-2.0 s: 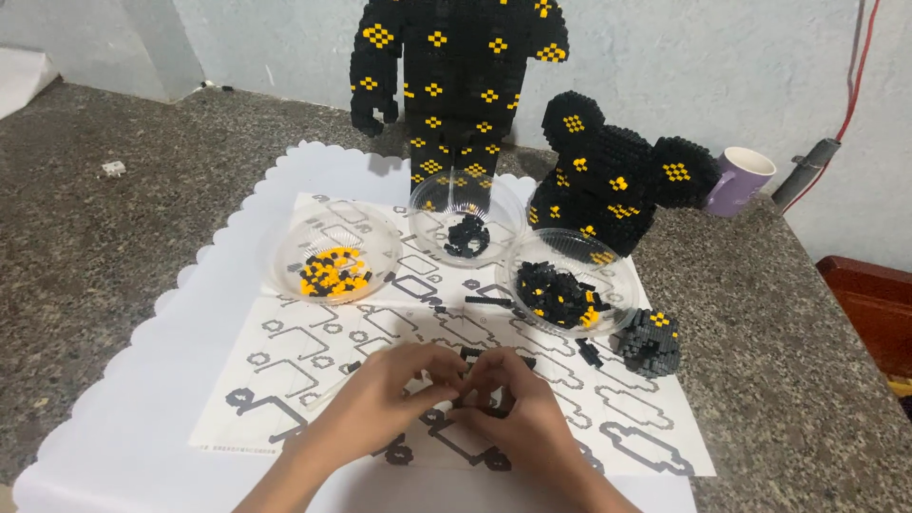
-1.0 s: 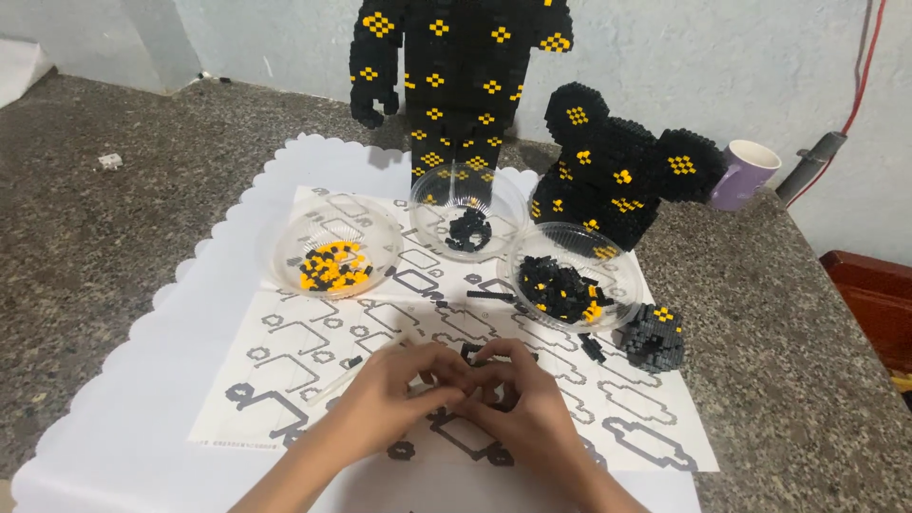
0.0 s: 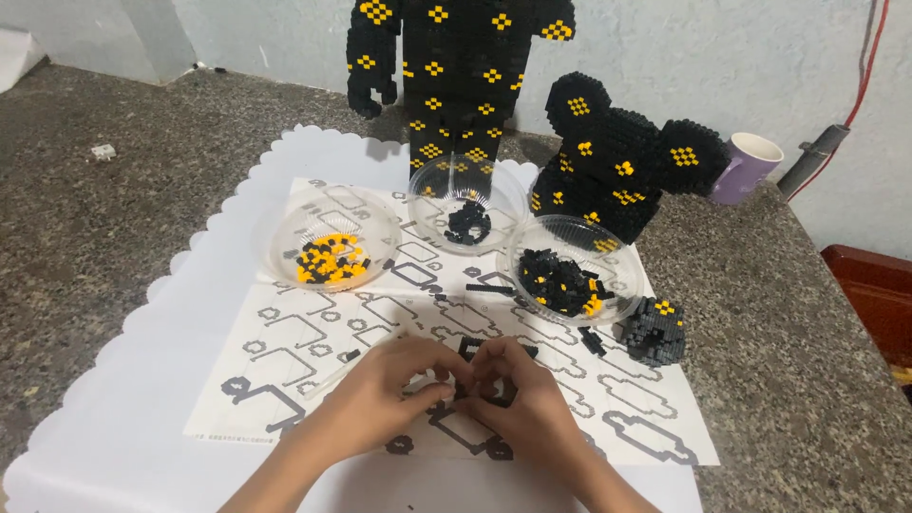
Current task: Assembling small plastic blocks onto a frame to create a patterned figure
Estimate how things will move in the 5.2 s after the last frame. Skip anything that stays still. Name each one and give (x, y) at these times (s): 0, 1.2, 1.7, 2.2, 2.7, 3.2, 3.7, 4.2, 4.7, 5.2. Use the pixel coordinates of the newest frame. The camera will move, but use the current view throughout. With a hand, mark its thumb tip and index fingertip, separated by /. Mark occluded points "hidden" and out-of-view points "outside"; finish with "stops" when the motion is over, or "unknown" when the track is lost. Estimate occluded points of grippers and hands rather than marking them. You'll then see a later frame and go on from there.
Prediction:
left hand: (446, 390)/(470, 383) (455, 400)/(470, 389) (440, 361)/(450, 358) (443, 369)/(459, 366) (446, 369)/(459, 360) (451, 370)/(465, 366) (438, 390)/(476, 384) (463, 394)/(478, 382) (456, 376)/(469, 355) (461, 395)/(475, 385)
right hand: (463, 405)/(478, 373) (469, 403)/(483, 375) (479, 409)/(482, 387) (514, 355)/(530, 352) (497, 391)/(501, 388) (494, 393)/(493, 388) (505, 399)/(496, 398) (494, 407)/(495, 399) (508, 403)/(502, 389) (510, 402)/(496, 404)

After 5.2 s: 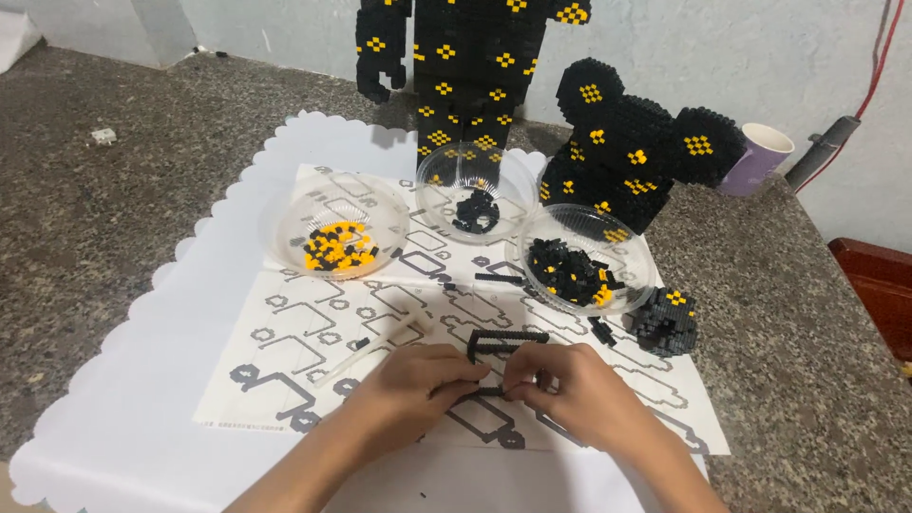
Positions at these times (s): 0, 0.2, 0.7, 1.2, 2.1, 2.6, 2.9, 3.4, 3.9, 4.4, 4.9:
black block frame: (504, 359) (504, 360) (497, 361) (493, 356) (497, 351) (500, 351) (500, 347) (496, 350) (482, 356) (484, 360) (490, 361)
white plastic hammer tool: (368, 349) (368, 349) (368, 349) (389, 338) (478, 389) (488, 389) (482, 393) (441, 375) (479, 399) (487, 402) (479, 385)
left hand: (473, 383)/(486, 374) (469, 387)/(485, 380) (449, 384)/(472, 337) (379, 353)/(373, 354) (442, 434)/(452, 392) (442, 424)/(453, 386) (439, 432)/(446, 393) (384, 424)/(410, 373) (417, 447)/(439, 406) (439, 453)/(452, 405) (402, 437)/(424, 402)
right hand: (522, 390)/(508, 392) (523, 391)/(510, 393) (521, 382)/(514, 392) (532, 368)/(513, 364) (517, 395)/(527, 395) (517, 394)/(530, 391) (523, 395)/(528, 393) (531, 368)/(518, 336) (517, 378)/(510, 304) (538, 360)/(510, 311) (524, 350)/(507, 323)

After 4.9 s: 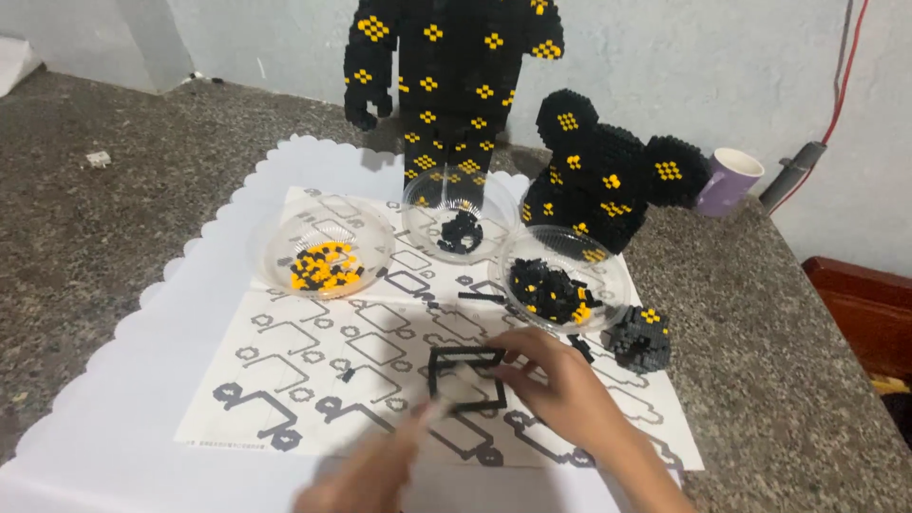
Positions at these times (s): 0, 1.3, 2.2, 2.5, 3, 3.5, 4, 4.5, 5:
black block frame: (467, 379) (505, 371) (503, 378) (505, 377) (492, 384) (493, 384) (495, 385) (502, 395) (488, 410)
left hand: (380, 455)/(402, 420) (462, 354)/(469, 336) (456, 375)/(465, 334) (460, 376)/(465, 334) (441, 358)/(452, 321) (431, 310)/(437, 292) (439, 223)/(456, 231) (432, 222)/(436, 223) (495, 345)/(490, 336)
right hand: (500, 368)/(484, 342) (544, 346)/(523, 343) (543, 351)/(527, 352) (545, 349)/(526, 348) (525, 361)/(516, 355) (521, 365)/(516, 366) (520, 360)/(517, 364) (523, 377)/(515, 363) (506, 388)/(495, 354)

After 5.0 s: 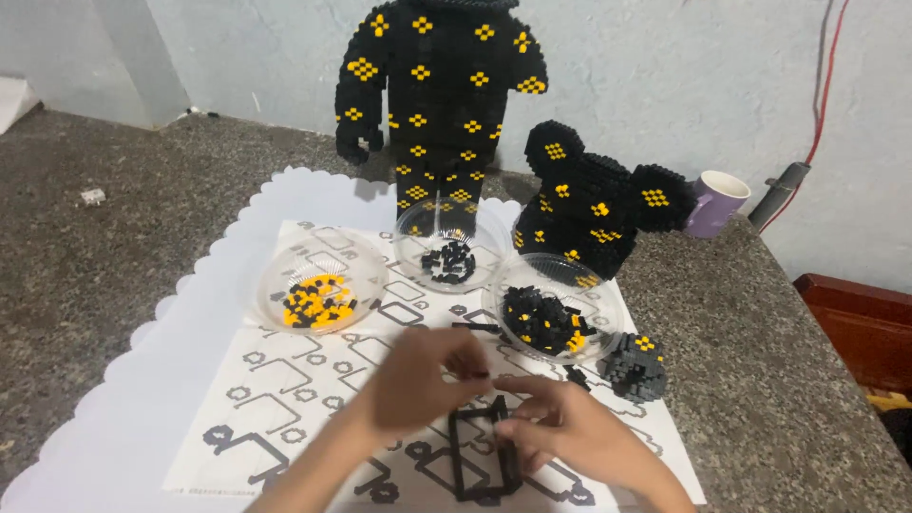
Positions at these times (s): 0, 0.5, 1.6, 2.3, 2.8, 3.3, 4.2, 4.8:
tiny black block: (480, 375) (487, 396) hidden hidden hidden hidden hidden hidden
left hand: (487, 384)/(481, 375) (485, 407)/(488, 395) (485, 401)/(499, 393) (485, 401)/(501, 394) (481, 406)/(495, 398) (481, 408)/(488, 403) (479, 406)/(484, 407) (475, 410)/(481, 407)
right hand: (499, 428)/(489, 390) (500, 422)/(489, 397) (493, 423)/(486, 411) (503, 403)/(489, 409) (502, 405)/(486, 404) stops

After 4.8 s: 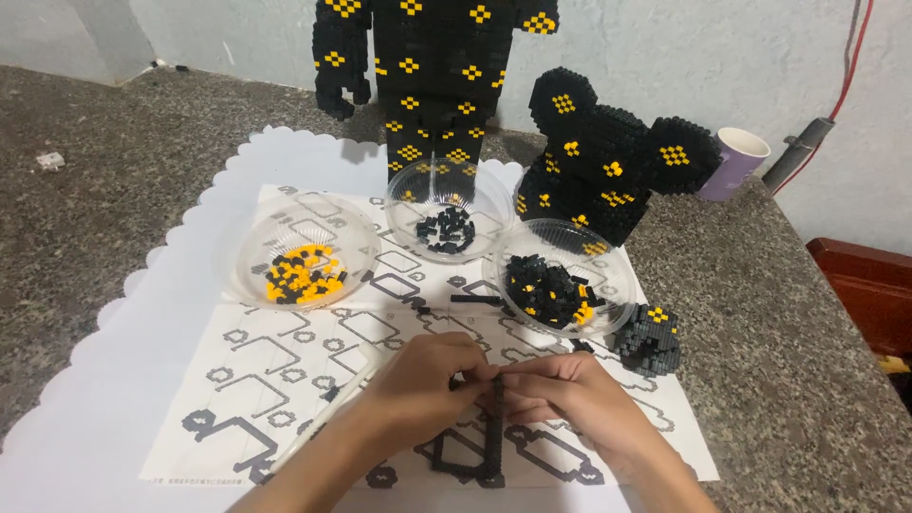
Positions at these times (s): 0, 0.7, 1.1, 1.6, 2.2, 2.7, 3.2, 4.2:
black block frame: (472, 432) (472, 436) (469, 428) (464, 429) (469, 422) (476, 408) stops
clear bowl of small black blocks: (445, 214) (445, 214) (445, 214) (445, 214) (445, 214) (428, 242) stops
left hand: (477, 387)/(483, 384) (476, 389)/(487, 391) (481, 387)/(497, 368) (488, 375)/(495, 376) (456, 294)/(457, 265) (436, 306)/(434, 307) (423, 275)/(449, 266) (412, 268)/(449, 264)
right hand: (507, 382)/(490, 376) (505, 380)/(505, 397) (508, 384)/(490, 378) (509, 386)/(490, 378) (508, 379)/(491, 375) (513, 367)/(496, 368) (507, 362)/(495, 373) (504, 359)/(489, 360)

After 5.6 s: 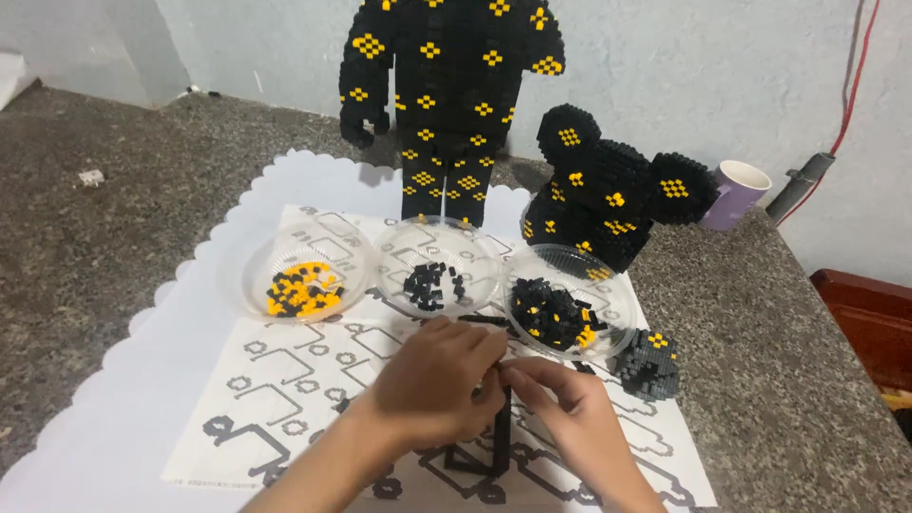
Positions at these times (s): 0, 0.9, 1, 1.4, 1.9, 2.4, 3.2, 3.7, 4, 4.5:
black block frame: (484, 439) (475, 429) (476, 427) (477, 430) (471, 433) (471, 432) (469, 439) (468, 446) stops
left hand: (496, 376)/(493, 367) (499, 384)/(489, 374) (497, 379)/(493, 366) (481, 381)/(485, 376) (483, 386)/(495, 382) (485, 388)/(492, 383) (482, 392)/(492, 388) (479, 398)/(489, 397) (477, 397)/(483, 402) (480, 397)/(473, 400)
right hand: (512, 376)/(498, 373) (504, 381)/(495, 378) (506, 381)/(496, 373) (506, 389)/(491, 365) (506, 400)/(499, 356) (505, 401)/(498, 357) stops

